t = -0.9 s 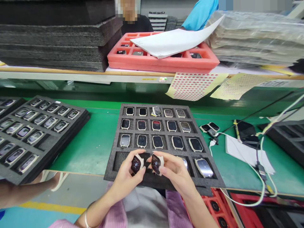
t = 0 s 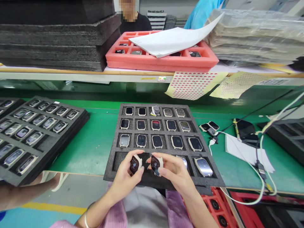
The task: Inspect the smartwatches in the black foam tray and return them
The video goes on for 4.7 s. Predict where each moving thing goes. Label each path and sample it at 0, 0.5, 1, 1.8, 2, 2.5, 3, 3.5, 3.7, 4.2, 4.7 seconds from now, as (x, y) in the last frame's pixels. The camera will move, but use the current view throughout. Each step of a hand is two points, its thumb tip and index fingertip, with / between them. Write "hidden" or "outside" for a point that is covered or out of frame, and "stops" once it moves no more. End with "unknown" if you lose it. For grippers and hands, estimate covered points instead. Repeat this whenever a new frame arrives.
silver square smartwatch: (135, 164) (137, 160) (138, 161) (126, 160) (123, 160) (120, 159) (117, 160) (115, 161) stops
silver square smartwatch: (156, 164) (157, 159) (157, 159) (140, 163) stops
silver square smartwatch: (183, 163) (183, 163) (183, 163) (183, 163) (183, 163) (183, 163) (183, 163) (182, 175) (193, 179) (209, 178) (215, 183)
left hand: (141, 166)/(142, 151) (140, 161)/(141, 147) (135, 160)/(140, 148) (127, 160)/(129, 147) (126, 157)/(129, 146) (126, 164)/(124, 144) (141, 170)/(138, 153) (140, 171)/(142, 159) (154, 172)/(152, 162) (160, 166)/(164, 166) (168, 170)/(166, 156)
right hand: (158, 169)/(154, 154) (161, 160)/(153, 145) (160, 158)/(155, 143) (144, 172)/(140, 149) (154, 169)/(151, 154) (159, 180)/(158, 177) (180, 168)/(176, 162) (173, 173)/(175, 160) (178, 174)/(178, 168) (194, 170)/(187, 153) (193, 172)/(183, 154)

